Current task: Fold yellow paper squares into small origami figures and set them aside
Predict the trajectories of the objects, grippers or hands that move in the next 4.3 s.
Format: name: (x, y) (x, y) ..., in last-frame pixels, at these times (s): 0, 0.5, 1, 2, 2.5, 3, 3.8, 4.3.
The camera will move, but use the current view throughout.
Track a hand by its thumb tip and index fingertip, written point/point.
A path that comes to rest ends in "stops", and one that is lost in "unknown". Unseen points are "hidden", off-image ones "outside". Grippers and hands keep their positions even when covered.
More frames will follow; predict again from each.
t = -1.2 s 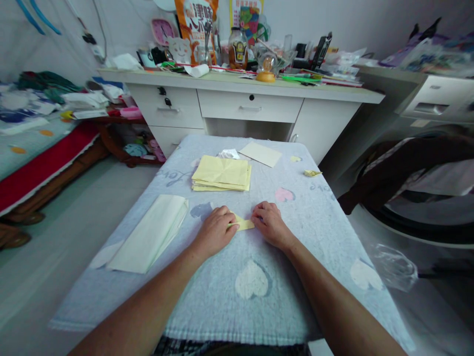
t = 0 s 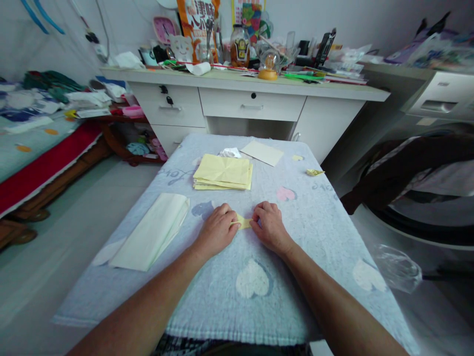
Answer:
folded yellow origami paper: (243, 222) (242, 221) (240, 222) (231, 221) (230, 223) (230, 223) (231, 222) (230, 216)
right hand: (252, 221)/(253, 222) (240, 224)/(247, 212) (256, 221)/(258, 201) (234, 252)/(228, 234) (244, 246)/(233, 232) (253, 235)/(247, 229) (240, 230)/(239, 222) (246, 222)/(243, 224)

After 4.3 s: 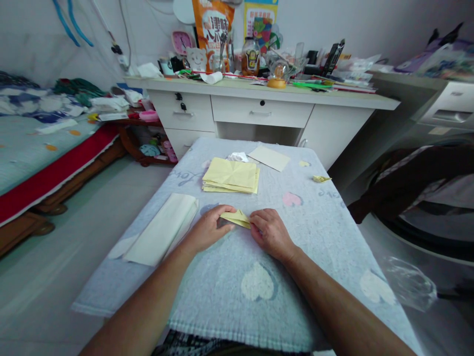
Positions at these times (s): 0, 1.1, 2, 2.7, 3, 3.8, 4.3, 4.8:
folded yellow origami paper: (237, 219) (246, 235) (248, 247) (246, 239) (248, 226) (246, 227) (247, 232) (245, 232)
left hand: (231, 225)/(236, 213) (245, 225)/(245, 231) (251, 235)/(249, 241) (249, 227)/(247, 229) (242, 223)/(236, 212) (250, 236)/(244, 225) (244, 230)/(243, 211) (242, 231)/(246, 217)
right hand: (252, 225)/(249, 227) (252, 228)/(249, 232) (257, 224)/(256, 233) (252, 229)/(255, 231) (248, 228)/(253, 234) (249, 228)/(253, 232) (253, 231)/(250, 227) (254, 236)/(250, 225)

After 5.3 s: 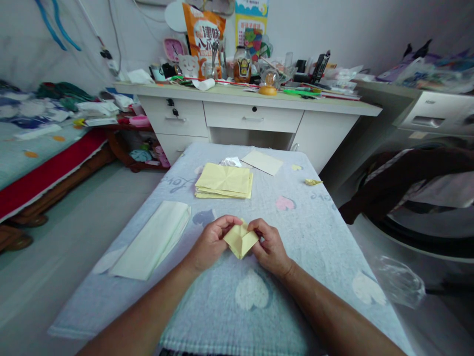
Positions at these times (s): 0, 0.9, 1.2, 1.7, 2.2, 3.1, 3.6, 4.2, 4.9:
folded yellow origami paper: (241, 239) (235, 240) (236, 241) (243, 225) (245, 225) (244, 227) (244, 227) (242, 227) (241, 232)
left hand: (237, 241)/(241, 225) (233, 221)/(232, 231) (235, 222)/(234, 227) (241, 237)/(243, 228) (239, 240)/(241, 237) (238, 240)/(240, 241) (240, 239)/(244, 230) (237, 230)/(240, 226) (239, 230)/(240, 232)
right hand: (252, 241)/(248, 235) (251, 241)/(244, 228) (243, 232)/(248, 242) (248, 225)/(251, 228) (244, 234)/(250, 220) (240, 242)/(249, 210) (241, 241)/(247, 211) (249, 238)/(243, 220) (244, 236)/(248, 229)

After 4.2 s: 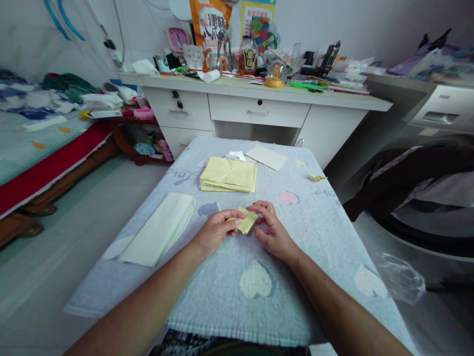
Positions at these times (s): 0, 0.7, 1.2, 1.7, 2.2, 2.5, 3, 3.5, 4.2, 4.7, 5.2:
folded yellow origami paper: (247, 220) (246, 224) (245, 233) stops
right hand: (253, 230)/(248, 212) (249, 228)/(252, 221) (249, 231)/(250, 224) (249, 230)/(248, 224) (251, 229)/(249, 224) (250, 233)/(249, 224) (253, 227)/(252, 228) (253, 225)/(253, 229) (247, 232)/(247, 234) (250, 223)/(250, 226) (247, 227)/(251, 233)

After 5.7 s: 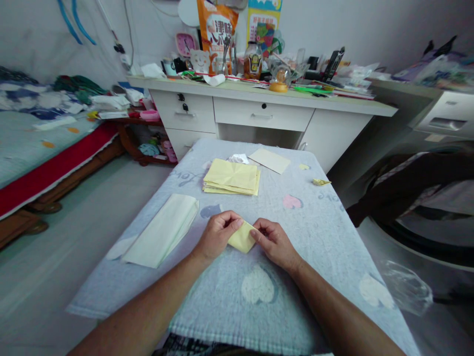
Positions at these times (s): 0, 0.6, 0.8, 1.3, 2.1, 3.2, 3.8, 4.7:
left hand: (244, 222)/(242, 228) (235, 231)/(243, 232) (232, 233)/(243, 235) (246, 236)/(255, 230) (244, 238)/(249, 221) (244, 243)/(252, 244) (243, 249)/(253, 238) (246, 235)/(248, 237)
right hand: (251, 231)/(254, 240) (263, 232)/(259, 231) (265, 233)/(258, 234) (259, 234)/(256, 234) (255, 235)/(248, 220) (254, 228)/(255, 218) (256, 250)/(254, 235) (253, 245)/(253, 232)

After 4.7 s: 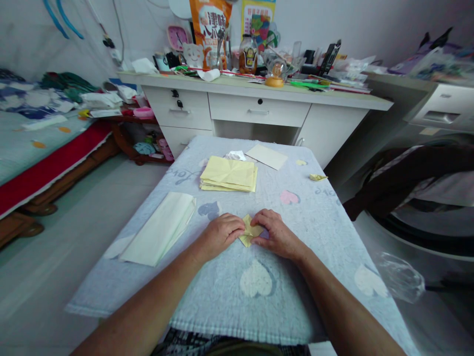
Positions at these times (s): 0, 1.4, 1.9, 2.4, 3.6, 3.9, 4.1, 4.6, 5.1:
left hand: (244, 232)/(246, 234) (238, 230)/(237, 232) (236, 228)/(237, 230) (236, 227)/(236, 230) (236, 223)/(233, 226) (234, 220)/(242, 220) (248, 234)/(254, 231) stops
right hand: (251, 241)/(251, 229) (250, 230)/(249, 233) (256, 229)/(258, 230) (257, 229)/(260, 231) (256, 226)/(259, 229) (255, 225)/(260, 229) (255, 225)/(260, 229) (262, 223)/(264, 224) (259, 230)/(260, 224)

